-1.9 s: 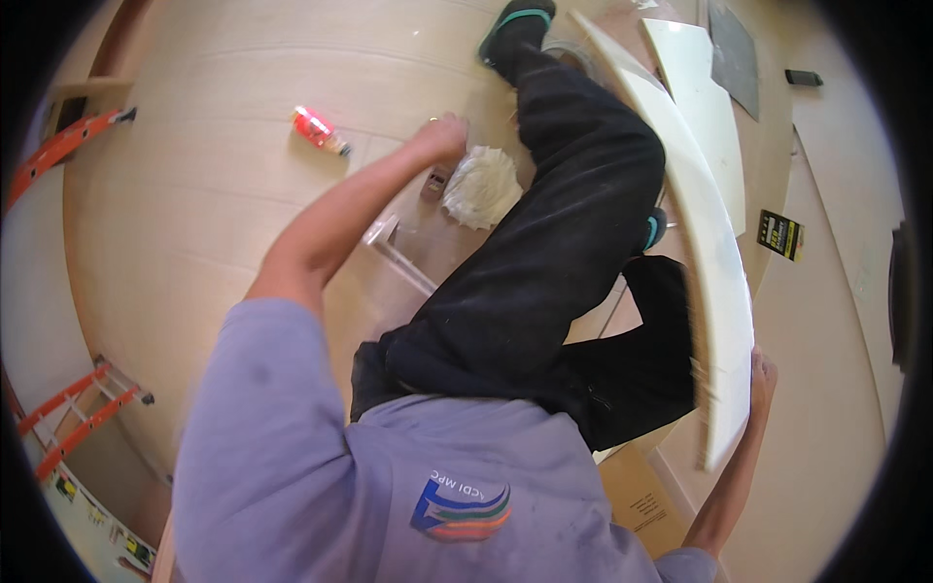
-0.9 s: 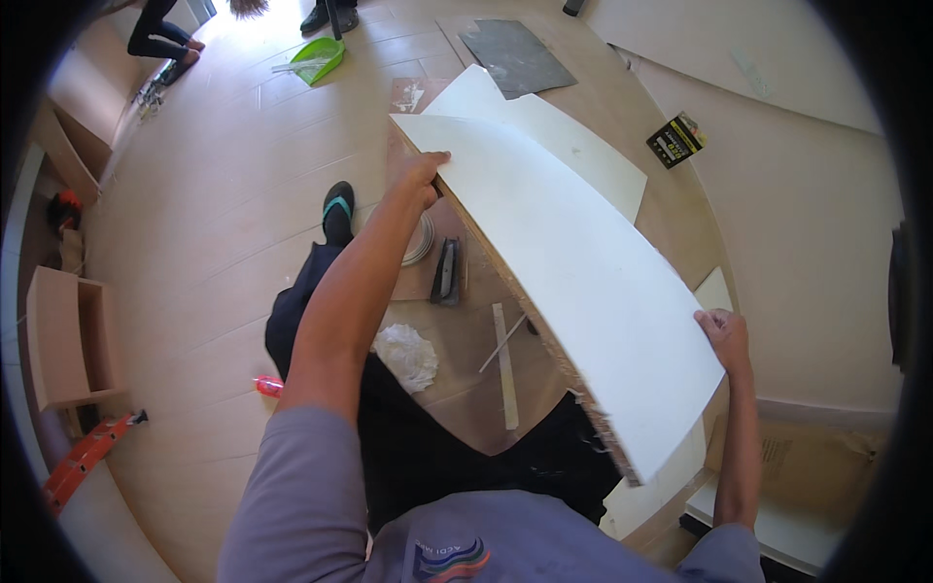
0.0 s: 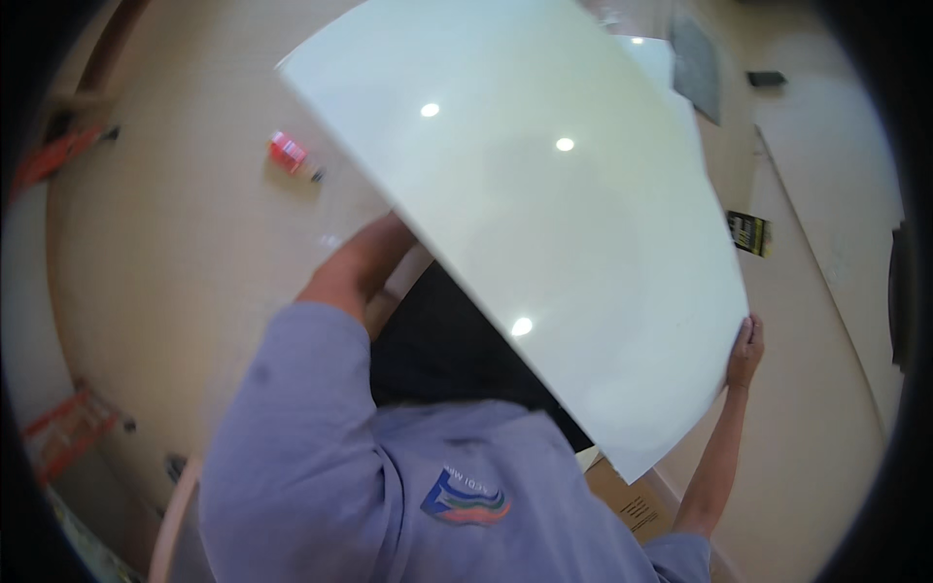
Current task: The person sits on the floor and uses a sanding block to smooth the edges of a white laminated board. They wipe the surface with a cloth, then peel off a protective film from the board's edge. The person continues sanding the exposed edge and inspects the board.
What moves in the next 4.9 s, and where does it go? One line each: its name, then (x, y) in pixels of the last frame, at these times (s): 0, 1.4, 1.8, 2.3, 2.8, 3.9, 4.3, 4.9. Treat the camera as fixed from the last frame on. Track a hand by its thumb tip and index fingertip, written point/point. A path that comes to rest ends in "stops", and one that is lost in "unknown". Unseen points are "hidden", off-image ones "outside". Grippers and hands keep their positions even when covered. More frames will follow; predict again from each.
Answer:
white laminated board: (539, 219) (472, 212) (458, 221) (468, 221) (482, 203) (454, 201) (480, 203) (475, 212)
crumpled white cloth: hidden outside (662, 180) outside (735, 261) (701, 245) outside (602, 53)
left hand: (425, 194)/(416, 178) outside (677, 198)/(667, 178) outside (740, 303)/(742, 284) (685, 260)/(711, 221) outside (595, 85)/(604, 56)
right hand: (747, 313)/(744, 306) (738, 305)/(751, 295) (732, 304)/(744, 295) (729, 298)/(744, 295) (775, 339)/(765, 305) (725, 307)/(743, 300) (723, 311)/(740, 304) (725, 323)/(738, 316)

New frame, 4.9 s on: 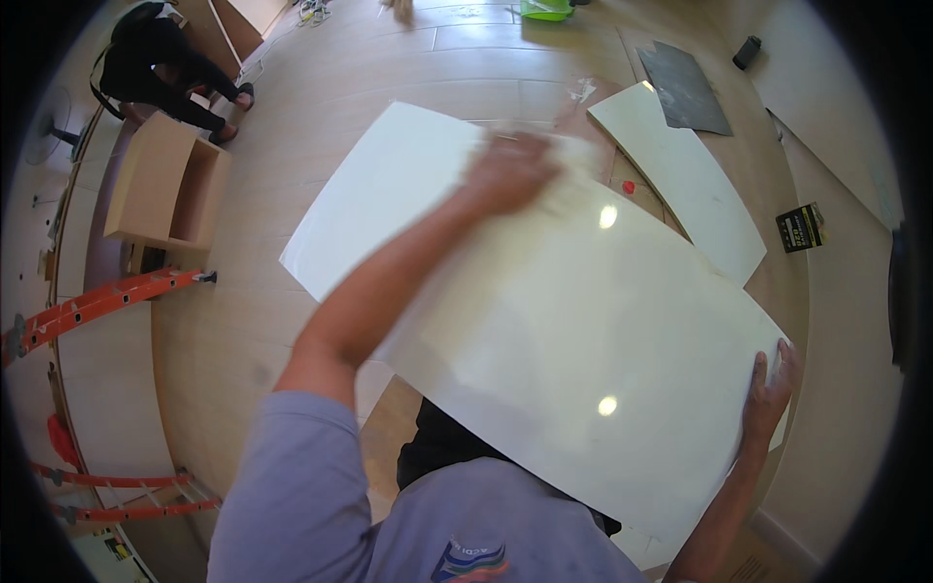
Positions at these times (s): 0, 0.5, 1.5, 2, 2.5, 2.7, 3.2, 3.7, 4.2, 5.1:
white laminated board: (539, 313) (546, 296) (517, 291) (526, 301) (564, 323) (585, 326) (585, 326) (577, 330) (557, 320) (638, 288)
crumpled white cloth: (528, 157) (295, 232) hidden hidden hidden hidden hidden hidden hidden (405, 344)
left hand: (549, 182)/(552, 149) (272, 218)/(276, 227) (288, 280)/(307, 264) (283, 259)/(302, 250) (311, 273)/(327, 270) (339, 202)/(338, 183) (666, 136)/(660, 107) (754, 341)/(767, 289) (452, 161)/(446, 135) (472, 329)/(455, 314)
right hand: (764, 352)/(781, 337) (766, 347)/(785, 330) (551, 178)/(560, 151) (604, 187)/(613, 199) (753, 234)/(746, 226) (825, 294)/(801, 270) (875, 203)/(838, 130) (783, 274)/(784, 275) (781, 278)/(782, 280) (807, 324)/(803, 346)

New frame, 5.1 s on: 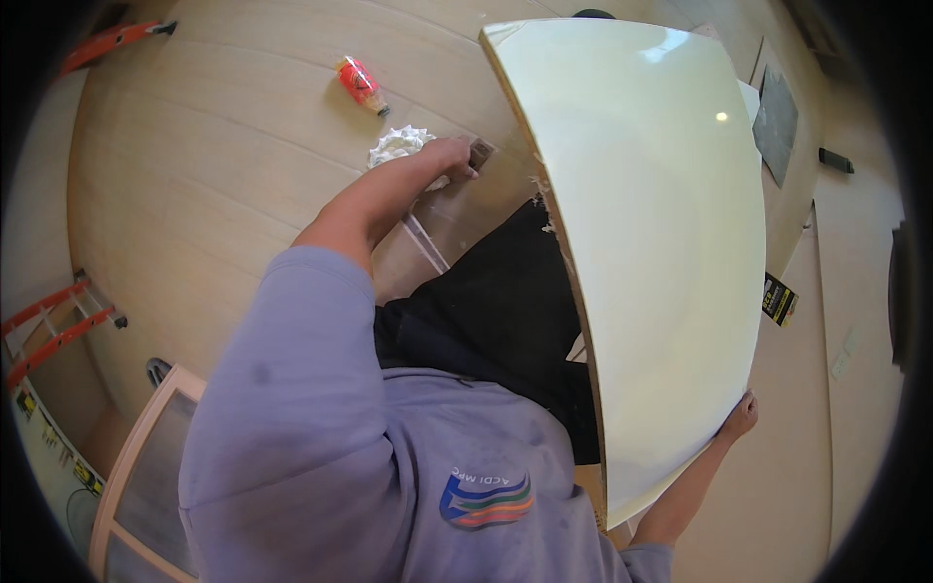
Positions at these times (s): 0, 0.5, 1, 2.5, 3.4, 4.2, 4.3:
white laminated board: (656, 248) (677, 247) (636, 234) (667, 226) (669, 251) stops
brown sanding block: (478, 154) (473, 161) (469, 177) (469, 177) hidden hidden hidden
left hand: (476, 176)/(463, 149) (481, 169)/(469, 153) (451, 8)/(529, 33) (555, 139)/(549, 166) (607, 183)/(572, 204) (586, 108)/(588, 131) (584, 106)/(589, 132)
right hand: (751, 394)/(738, 405) (748, 401)/(734, 409) (753, 400)/(740, 410) (743, 370)/(729, 367) stops

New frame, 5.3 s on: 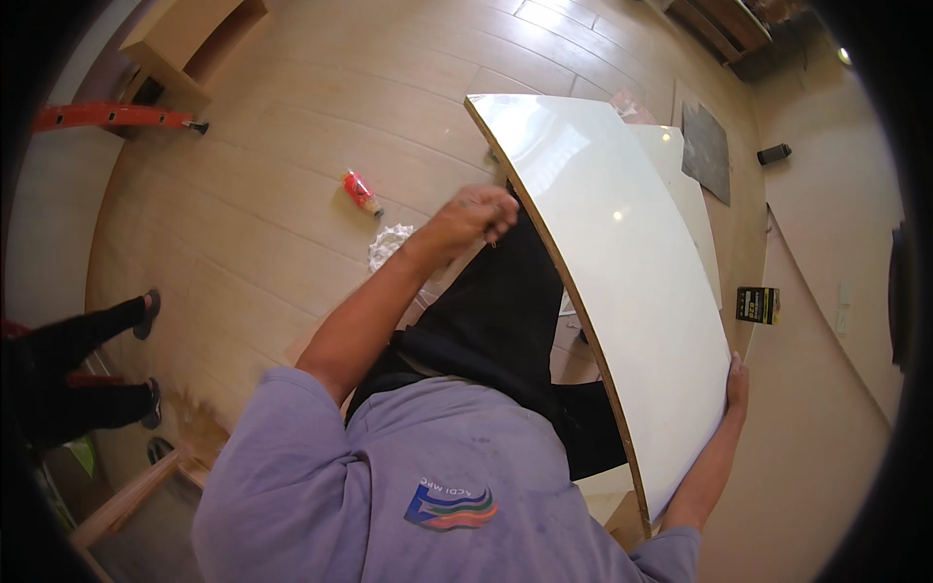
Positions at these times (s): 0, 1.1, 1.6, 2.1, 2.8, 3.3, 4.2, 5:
white laminated board: (630, 277) (615, 303) (622, 295) (624, 301) (661, 357) (699, 405) (704, 387) (719, 426)
left hand: (510, 196)/(508, 219) (486, 141)/(488, 148) (625, 427)/(634, 425) (638, 504)/(658, 492) (624, 354)/(668, 372) (645, 345)/(686, 359) (656, 342)/(698, 350) (655, 344)/(695, 348)
right hand: (735, 352)/(723, 359) (738, 335)/(731, 339) (739, 331)/(732, 335) (739, 329)/(733, 332) (728, 345)/(728, 341) (678, 501)/(712, 488) (626, 515)/(626, 517) (719, 511)/(704, 496)

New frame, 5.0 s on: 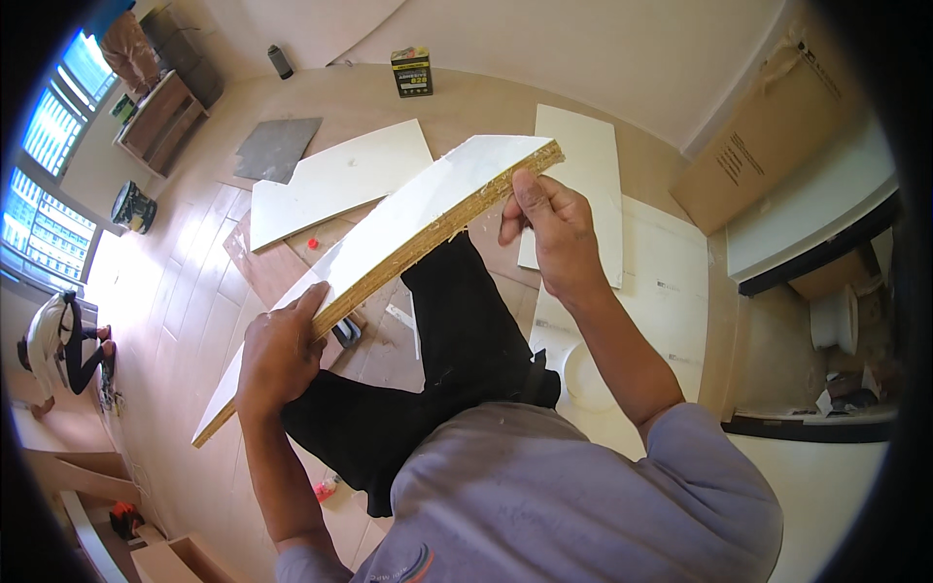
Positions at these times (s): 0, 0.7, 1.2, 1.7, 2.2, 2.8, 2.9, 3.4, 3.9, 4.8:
white laminated board: (386, 240) (370, 254) (372, 250) (381, 252) (383, 247) (391, 246) (394, 245) (394, 240) (397, 235) (388, 248)
right hand: (518, 185)/(500, 214) (487, 223)/(500, 213) (510, 225)/(485, 191) (495, 267)/(480, 213) (488, 254)/(487, 277) (569, 259)/(563, 248) (575, 220)/(575, 194) (550, 205)/(555, 188) (531, 178)/(543, 130) (547, 265)/(556, 221)

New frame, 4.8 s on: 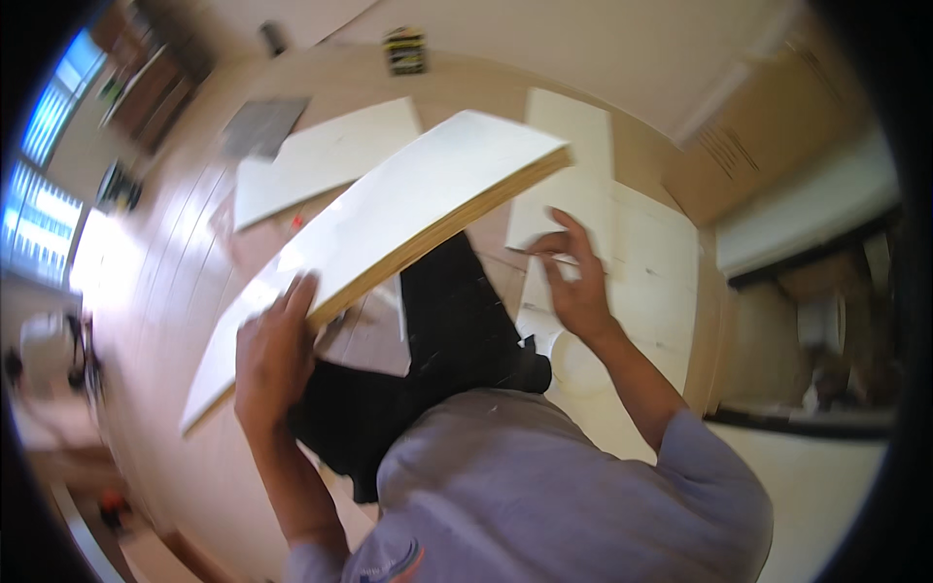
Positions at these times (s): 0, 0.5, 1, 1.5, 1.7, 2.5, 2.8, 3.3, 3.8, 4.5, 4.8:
white laminated board: (379, 226) (305, 247) (300, 244) (305, 250) (317, 246) (307, 265) (297, 268) (310, 255) (315, 249) (321, 233) (316, 234)
left hand: (307, 326)/(313, 276) (298, 280)/(302, 236) (290, 258)/(296, 225) (316, 237)/(321, 222) (320, 233)/(326, 220) (243, 340)/(235, 320) (216, 342)/(207, 338) (252, 338)/(239, 337) (355, 229)/(333, 207) (380, 230)/(383, 213) (358, 190)/(343, 164)
right hand: (544, 251)/(556, 206) (371, 197)/(334, 186) (342, 186)/(324, 178) (367, 188)/(358, 174) (365, 184)/(355, 170) (390, 179)/(378, 163) (385, 177)/(371, 164) (383, 170)/(374, 162) (374, 172)/(369, 158) (374, 170)/(367, 160) (378, 170)/(362, 156)

